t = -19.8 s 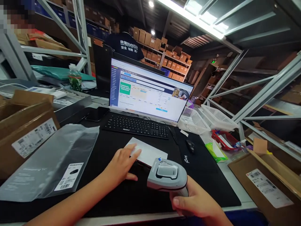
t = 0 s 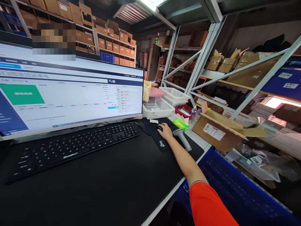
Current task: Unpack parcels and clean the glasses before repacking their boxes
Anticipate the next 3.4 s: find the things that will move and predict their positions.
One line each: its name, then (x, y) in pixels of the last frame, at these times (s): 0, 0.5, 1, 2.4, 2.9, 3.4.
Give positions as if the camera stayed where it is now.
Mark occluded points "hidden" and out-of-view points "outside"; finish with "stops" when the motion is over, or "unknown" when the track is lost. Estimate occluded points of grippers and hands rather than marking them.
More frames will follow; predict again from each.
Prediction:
black computer mouse: (161, 128) (161, 128) (160, 129) hidden hidden (156, 141)

